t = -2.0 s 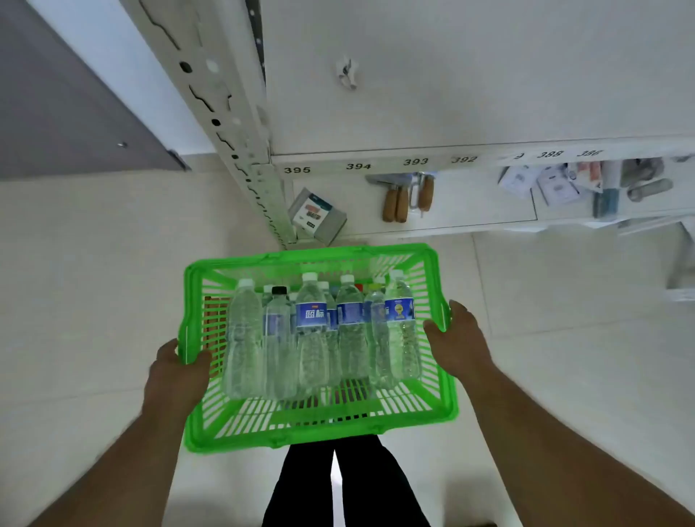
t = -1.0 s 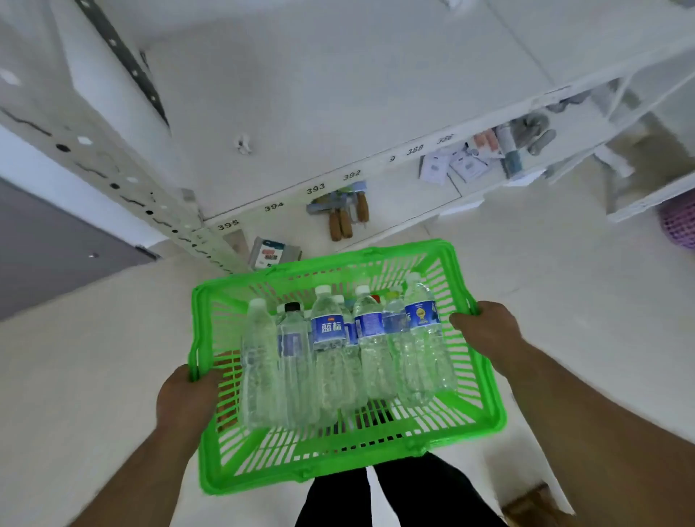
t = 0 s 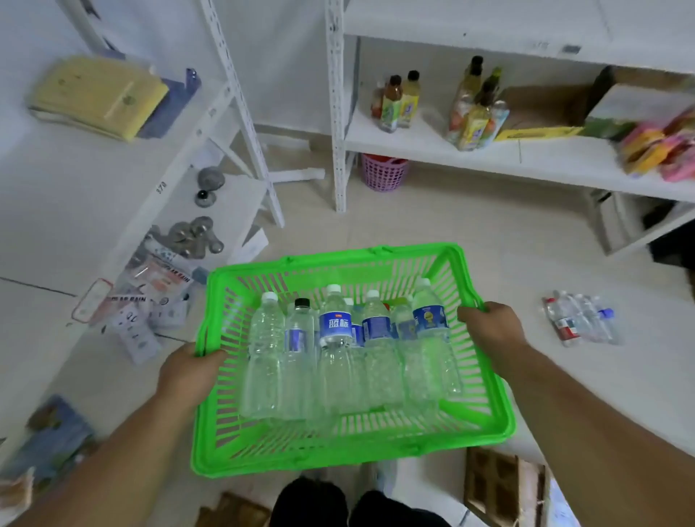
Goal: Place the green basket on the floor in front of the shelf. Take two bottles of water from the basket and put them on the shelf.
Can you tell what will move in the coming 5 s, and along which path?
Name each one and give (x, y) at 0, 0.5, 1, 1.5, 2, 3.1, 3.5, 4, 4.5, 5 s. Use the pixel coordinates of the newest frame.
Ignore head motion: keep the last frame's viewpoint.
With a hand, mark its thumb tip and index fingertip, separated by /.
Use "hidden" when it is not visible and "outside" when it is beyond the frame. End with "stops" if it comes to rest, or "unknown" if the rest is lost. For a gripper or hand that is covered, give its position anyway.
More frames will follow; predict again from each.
green plastic basket: (350, 359) (386, 224) (404, 183) (396, 210) (391, 220) stops
clear water bottle with black cap: (300, 360) (351, 218) (378, 178) (377, 207) (374, 218) (373, 219) (374, 221) (380, 227) (385, 208) (396, 86)
water bottle with blue label and white cap: (337, 348) (378, 218) (398, 179) (391, 207) (387, 218) (386, 221) (387, 222) (394, 226) (401, 202) (432, 65)
clear water bottle with white cap: (264, 356) (328, 208) (361, 168) (365, 200) (364, 212) stops
water bottle with blue label and yellow emblem: (435, 338) (456, 247) (454, 211) (433, 228) (424, 235) stops
water bottle with blue label and white cap: (379, 347) (410, 262) (415, 228) (406, 240) (402, 246) (403, 237) stops
clear water bottle with lime-green cap: (412, 354) (431, 247) (437, 205) (419, 223) (411, 232) (412, 223) (412, 223) (412, 223) hidden hidden
left hand: (229, 354)/(223, 365) (297, 188)/(290, 212) (336, 153)/(330, 175) (346, 190)/(340, 205) (347, 204)/(341, 216) (377, 219)/(370, 221) (377, 226)/(369, 222) (387, 229)/(373, 229) (390, 211)/(382, 212) (400, 94)/(395, 84)
right hand: (460, 315)/(468, 328) (487, 199)/(484, 229) (480, 171)/(476, 194) (449, 202)/(448, 219) (438, 214)/(439, 228) (390, 212)/(394, 217) (382, 215)/(390, 222) (390, 220)/(396, 225) (398, 198)/(401, 200) (428, 65)/(432, 63)

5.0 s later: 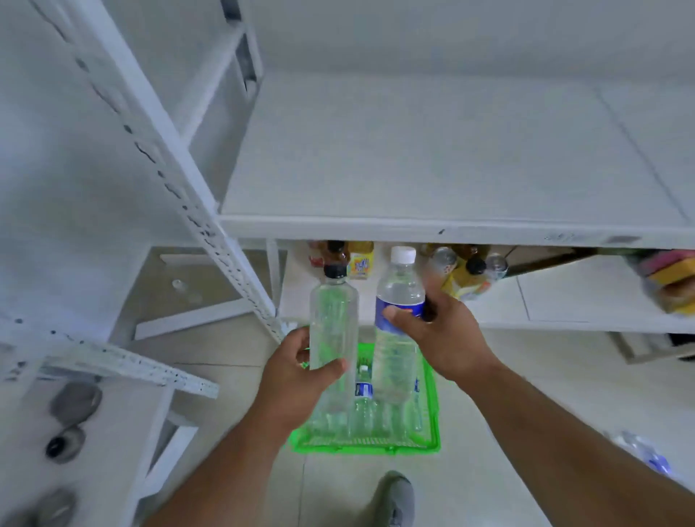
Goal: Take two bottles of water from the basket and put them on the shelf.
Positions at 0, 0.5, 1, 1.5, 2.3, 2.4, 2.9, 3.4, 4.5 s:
clear water bottle with black cap: (333, 346) (292, 305) (326, 242) (315, 180) (297, 100) (296, 92) (292, 75) (292, 71) (286, 63)
water bottle with blue label and white cap: (397, 326) (432, 286) (449, 199) (416, 128) (361, 88) (358, 85) (345, 72) (345, 68) (333, 61)
left hand: (343, 368)/(330, 341) (277, 448)/(235, 344) (367, 349)/(316, 260) (369, 194)/(319, 138) (307, 63)/(274, 35) (307, 56)/(276, 30) (301, 50)/(282, 26) (301, 50)/(273, 25) (324, 121)/(302, 69)
right hand: (389, 313)/(395, 300) (444, 318)/(468, 252) (551, 155)/(545, 113) (472, 30)/(482, 2) outside outside outside (331, 2)/outside (358, 126)/(383, 92)

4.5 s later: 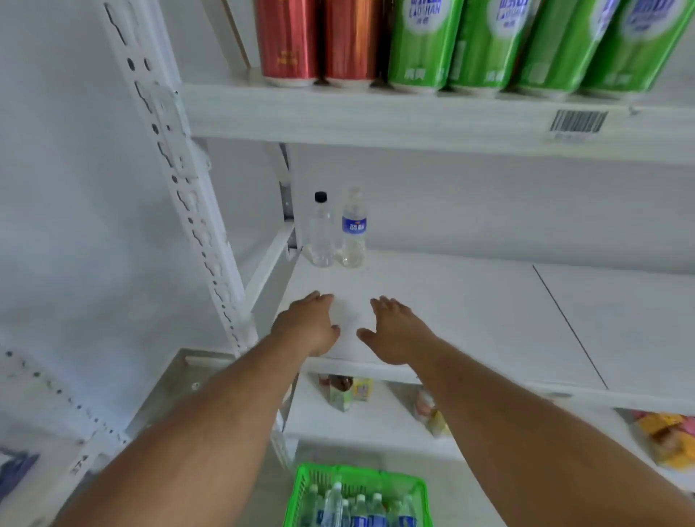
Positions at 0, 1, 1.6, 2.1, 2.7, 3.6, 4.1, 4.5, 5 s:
clear water bottle with white cap: (335, 506) (335, 506) (335, 506) outside outside outside outside outside (337, 503)
water bottle with blue label and yellow emblem: (406, 515) (406, 515) (406, 515) (406, 515) outside outside outside outside (381, 497)
left hand: (338, 324)/(329, 290) outside/(336, 521) outside outside outside outside outside outside (344, 525)/(337, 517)
right hand: (358, 328)/(375, 302) outside outside outside outside outside (374, 525)/outside (378, 526)/outside (375, 488)/(381, 487)

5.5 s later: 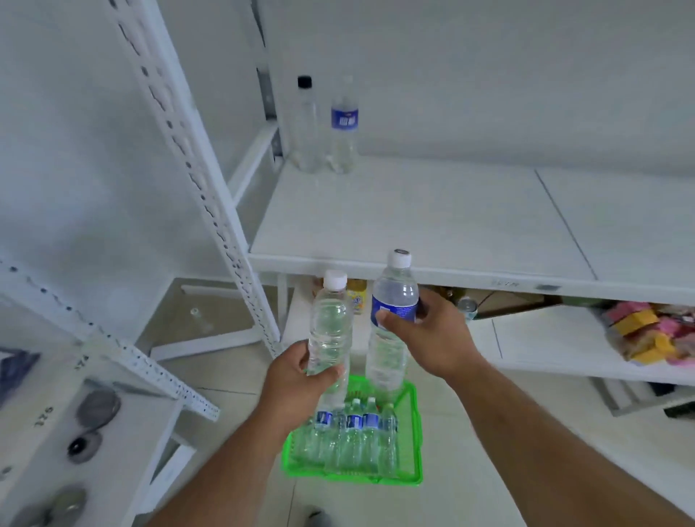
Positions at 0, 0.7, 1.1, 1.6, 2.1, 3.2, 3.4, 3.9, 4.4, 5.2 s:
clear water bottle with white cap: (330, 340) (337, 266) (317, 200) (312, 169) (311, 153) (308, 142) stops
water bottle with blue label and yellow emblem: (392, 322) (422, 237) (380, 172) (364, 147) (349, 140) (342, 133) (343, 137) stops
left hand: (340, 373)/(334, 353) (361, 308)/(345, 279) (329, 221)/(317, 202) (322, 185)/(309, 173) (322, 165)/(311, 157) (317, 156)/(307, 144) (318, 157)/(309, 145) (310, 166)/(289, 153) (315, 206)/(307, 172) (358, 407)/(348, 362)
right hand: (381, 314)/(391, 307) (412, 226)/(421, 201) (367, 161)/(382, 145) (351, 139)/(361, 127) (339, 134)/(349, 126) (330, 129)/(345, 120) (332, 132)/(346, 124) (340, 141)/(367, 134) (330, 208)/(345, 175) (387, 392)/(401, 352)

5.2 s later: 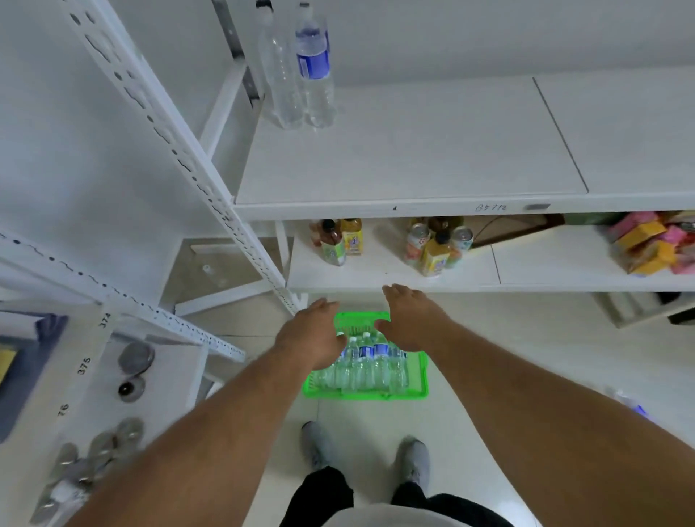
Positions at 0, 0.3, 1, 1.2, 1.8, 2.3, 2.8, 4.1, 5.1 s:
water bottle with blue label and white cap: (382, 360) (382, 360) (382, 360) (382, 360) (382, 360) (382, 357) (380, 358) (297, 259) (277, 162)
clear water bottle with lime-green cap: (399, 364) (399, 364) (399, 364) (399, 364) (399, 364) (398, 364) (397, 362) (362, 233) (333, 125)
left hand: (347, 334)/(337, 297) (326, 352)/(318, 321) (350, 351)/(341, 343) (365, 359)/(358, 353) (382, 363)/(373, 358) (389, 361)/(375, 361) (385, 367)/(376, 363) (311, 303)/(295, 264) (299, 196)/(273, 156)
right hand: (374, 320)/(388, 284) (373, 340)/(392, 314) (381, 348)/(395, 336) (389, 350)/(401, 343) (391, 350)/(397, 352) (388, 345)/(394, 351) (389, 343)/(400, 347) (344, 199)/(358, 197) (307, 72)/(324, 71)

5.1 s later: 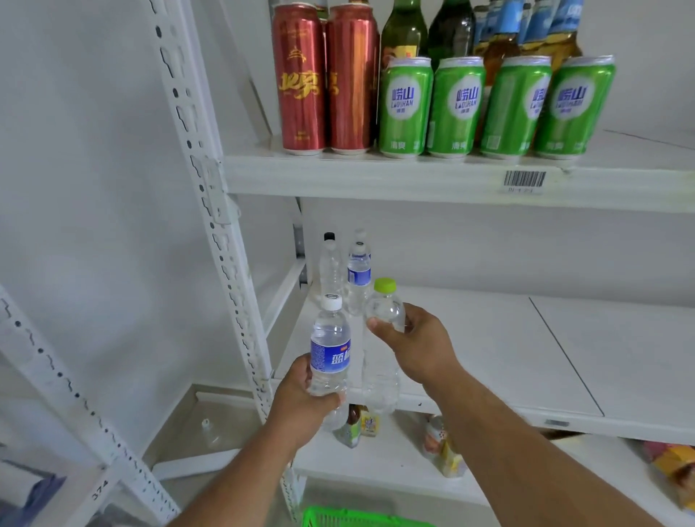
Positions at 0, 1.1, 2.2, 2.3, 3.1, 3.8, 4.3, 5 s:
water bottle with blue label and white cap: (330, 363) (328, 297) (330, 293) (330, 292) (329, 290) (329, 290) hidden hidden
clear water bottle with lime-green cap: (382, 347) (356, 290) (359, 292) (359, 292) (358, 291) (358, 291) hidden hidden
left hand: (346, 399)/(330, 360) (337, 319)/(324, 296) (337, 315)/(319, 291) (336, 315)/(320, 293) (338, 391)/(336, 357) outside outside outside
right hand: (371, 316)/(380, 311) (350, 279)/(356, 274) (351, 289)/(364, 277) (354, 292)/(375, 280) (364, 397)/(378, 371) outside outside outside

